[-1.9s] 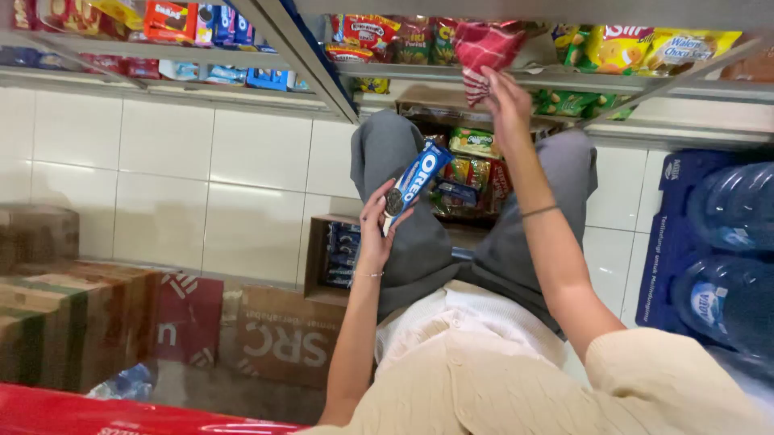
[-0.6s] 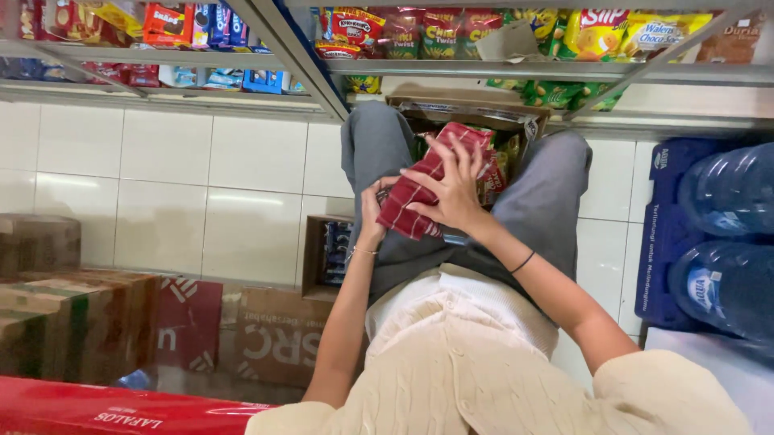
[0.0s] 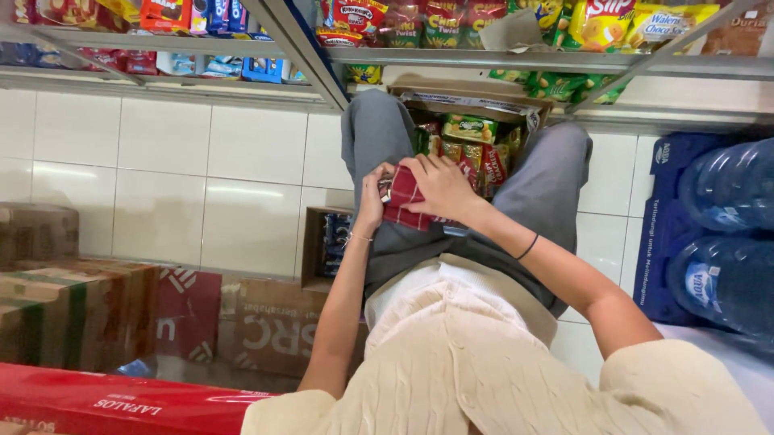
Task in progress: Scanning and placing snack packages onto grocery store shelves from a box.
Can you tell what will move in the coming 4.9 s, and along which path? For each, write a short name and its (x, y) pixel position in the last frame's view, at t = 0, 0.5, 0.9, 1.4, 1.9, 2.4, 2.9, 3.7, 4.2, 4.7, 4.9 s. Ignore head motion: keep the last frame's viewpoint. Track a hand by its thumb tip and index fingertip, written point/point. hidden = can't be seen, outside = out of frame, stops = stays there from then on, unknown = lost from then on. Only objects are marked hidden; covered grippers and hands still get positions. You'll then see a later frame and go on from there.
blue Oreo cookie pack: (387, 190) (432, 186) (466, 197) (485, 216) (492, 229) (483, 236) (473, 243) (473, 231) (469, 245) (470, 237) (482, 233)
red checkered cloth: (409, 199) (452, 198) (478, 221) (471, 244) (474, 256) (465, 261) (460, 265) (439, 272) (463, 264) (449, 259) (462, 254)
left hand: (379, 168)/(395, 176) (428, 172)/(410, 179) (464, 205)/(450, 198) (478, 228)/(477, 222) (479, 241)/(475, 237) (467, 246)/(471, 242) (465, 251)/(466, 246) (479, 225)/(474, 219) (472, 238)/(470, 236) (485, 226)/(477, 224) (492, 229)/(485, 225)
right hand: (404, 210)/(405, 164) (441, 212)/(452, 171) (463, 228)/(489, 188) (471, 232)/(480, 204) (472, 257)/(481, 220) (450, 258)/(456, 235) (442, 265)/(452, 230) (441, 252)/(458, 216) (472, 284)/(453, 227) (440, 269)/(441, 222) (450, 262)/(455, 222)

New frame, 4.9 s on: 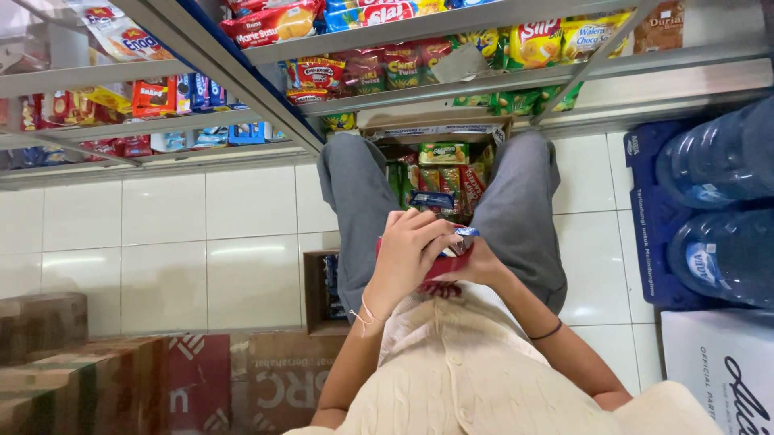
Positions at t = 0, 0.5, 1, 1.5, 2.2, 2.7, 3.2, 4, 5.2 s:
blue Oreo cookie pack: (455, 244) (459, 244) (464, 249) hidden hidden (447, 255) (439, 251) (493, 213) (442, 251)
red checkered cloth: (445, 268) (453, 266) (460, 270) (462, 270) (470, 266) (470, 265) (435, 280) (485, 259) (508, 259)
left hand: (455, 239)/(449, 236) (446, 251)/(449, 248) (455, 259)/(458, 256) (458, 262)/(455, 256) (464, 256)/(458, 248) (461, 259)/(456, 249) (434, 241)/(424, 229) outside (465, 272)/(453, 230)
right hand: (435, 277)/(434, 239) (443, 273)/(444, 252) (454, 276)/(448, 250) (457, 270)/(458, 250) (469, 266)/(451, 245) (472, 260)/(464, 245) (436, 289)/(425, 252) (493, 256)/(493, 219) (556, 241)/(506, 226)

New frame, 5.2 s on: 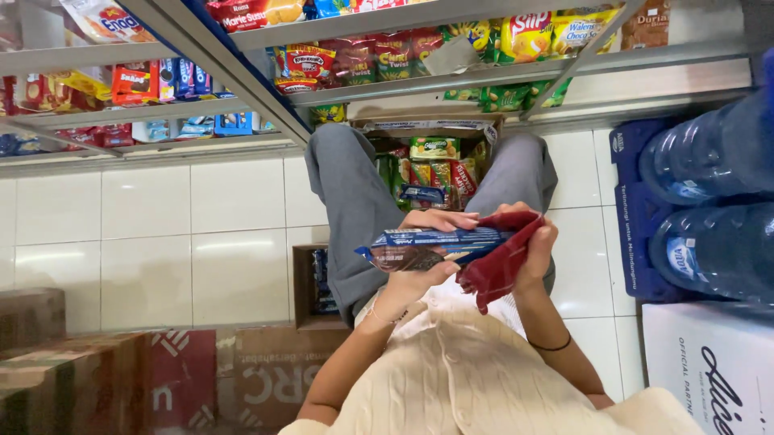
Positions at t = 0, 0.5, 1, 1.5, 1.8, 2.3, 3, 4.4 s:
blue Oreo cookie pack: (435, 248) (440, 252) (435, 239) (434, 243) (434, 243) (432, 243) (447, 258) (464, 290)
red checkered cloth: (501, 256) (523, 248) (474, 247) (482, 248) (489, 244) (497, 239) (492, 248) (526, 246)
left hand: (459, 269)/(448, 226) (453, 276)/(440, 234) (424, 261)/(416, 219) (433, 264)/(420, 224) (439, 267)/(420, 227) (436, 266)/(420, 226) (454, 280)/(434, 238) (486, 283)/(486, 270)
right hand: (548, 238)/(498, 223) (544, 195)/(528, 217) (486, 267)/(481, 201) (521, 247)/(498, 201) (524, 233)/(497, 214) (528, 213)/(505, 209) (502, 294)/(490, 241) (549, 231)/(535, 225)

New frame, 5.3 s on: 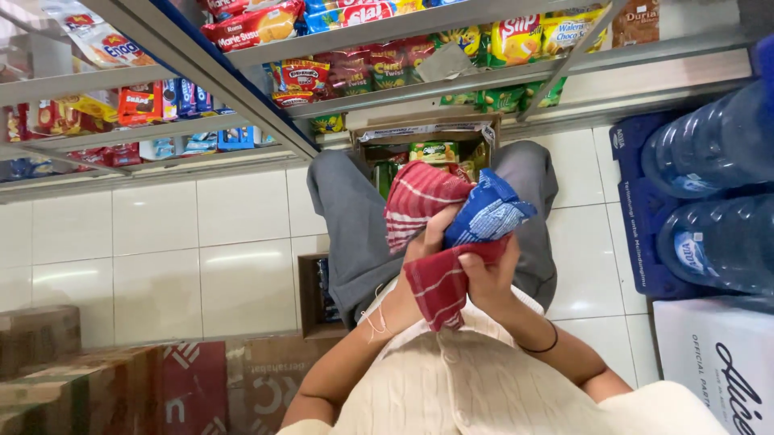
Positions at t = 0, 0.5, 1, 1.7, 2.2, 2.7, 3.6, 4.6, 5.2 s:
blue Oreo cookie pack: (481, 224) (465, 308) (438, 239) (405, 252) (447, 332) (445, 269) (463, 284) (454, 290) (460, 290)
red checkered cloth: (438, 248) (494, 254) (422, 273) (445, 291) (478, 257) (501, 232) (488, 300) (495, 241) (484, 254)
left hand: (478, 253)/(455, 206) (455, 276)/(473, 270) (435, 278)/(446, 244) (429, 262)/(371, 200) (492, 319)/(438, 274) (481, 295)/(452, 254) (468, 314)/(472, 269) (476, 323)/(479, 276) (473, 298)/(484, 296)
right hand: (470, 259)/(496, 214) (524, 240)/(518, 216) (428, 271)/(441, 202) (432, 289)/(432, 227) (477, 207)/(453, 227) (565, 188)/(520, 188) (476, 316)/(472, 275) (581, 202)/(544, 184) (475, 295)/(492, 250)

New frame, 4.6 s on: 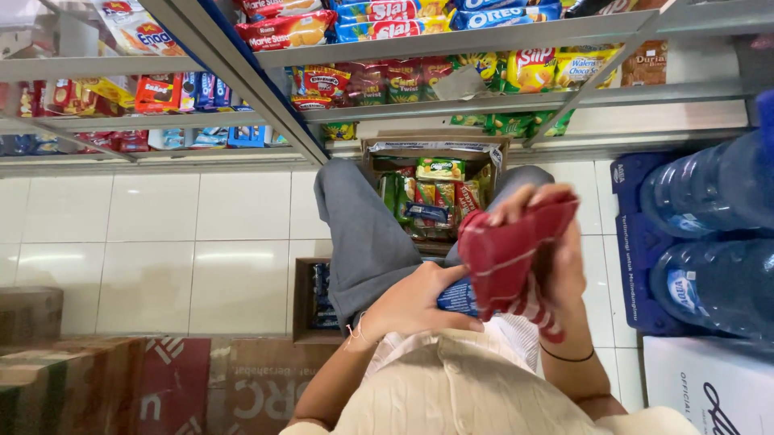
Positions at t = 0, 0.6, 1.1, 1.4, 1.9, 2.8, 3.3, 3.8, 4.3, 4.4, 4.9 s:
blue Oreo cookie pack: (460, 298) (465, 300) (446, 249) (423, 236) (421, 247) (404, 182) (411, 164) (492, 88) (523, 24) (521, 29) (513, 29)
red checkered cloth: (510, 251) (497, 263) (469, 275) (444, 306) (464, 236) (423, 113) (406, 68) stops
black barcode scanner: (589, 6) (589, 6) (589, 6) (589, 6) (589, 6) (589, 6) (589, 6) outside outside outside outside
left hand: (480, 332)/(485, 287) (477, 309)/(487, 307) (421, 245)/(453, 236) (402, 261)/(411, 211) (433, 259)/(403, 219) (382, 151)/(402, 153) (399, 133)/(409, 142) (494, 47)/(502, 59) outside outside outside
right hand: (596, 221)/(560, 201) (483, 304)/(503, 261) (435, 308)/(463, 274) (436, 310)/(452, 286) (442, 264)/(476, 232) (426, 96)/(427, 91) (525, 66)/(525, 62) outside outside outside outside

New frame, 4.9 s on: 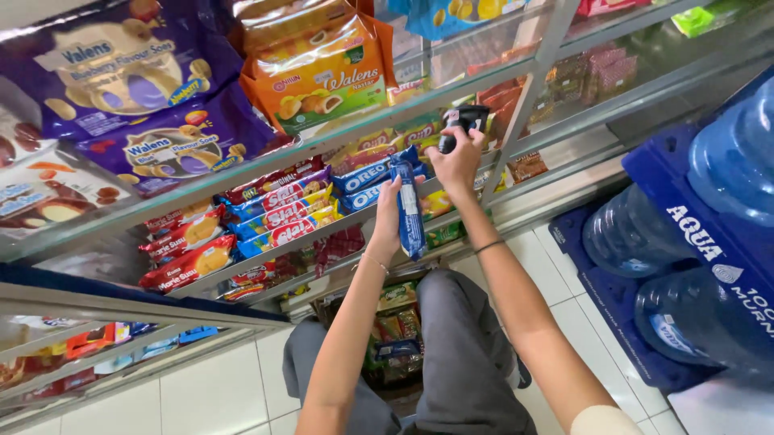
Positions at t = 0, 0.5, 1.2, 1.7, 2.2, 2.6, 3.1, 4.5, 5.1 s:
blue Oreo cookie pack: (408, 208) (395, 265) (366, 378) (314, 384) (307, 391) (342, 373) (377, 346) (412, 297) (444, 293)
black barcode scanner: (460, 124) (472, 180) (533, 393) outside outside (464, 384) (473, 152) (409, 188) (409, 188)
left hand: (397, 178)/(407, 181) (372, 231)/(394, 226) (344, 360)/(366, 332) (274, 364)/(325, 348) (276, 372)/(305, 341) (316, 346)/(341, 339) (382, 361)/(365, 307) (395, 337)/(371, 291) (414, 353)/(392, 344)
right hand: (432, 148)/(447, 133) (501, 231)/(498, 212) (497, 420)/(499, 395) outside outside (456, 432)/(454, 387) (468, 177)/(478, 157) (435, 285)/(429, 265) (412, 346)/(418, 288)

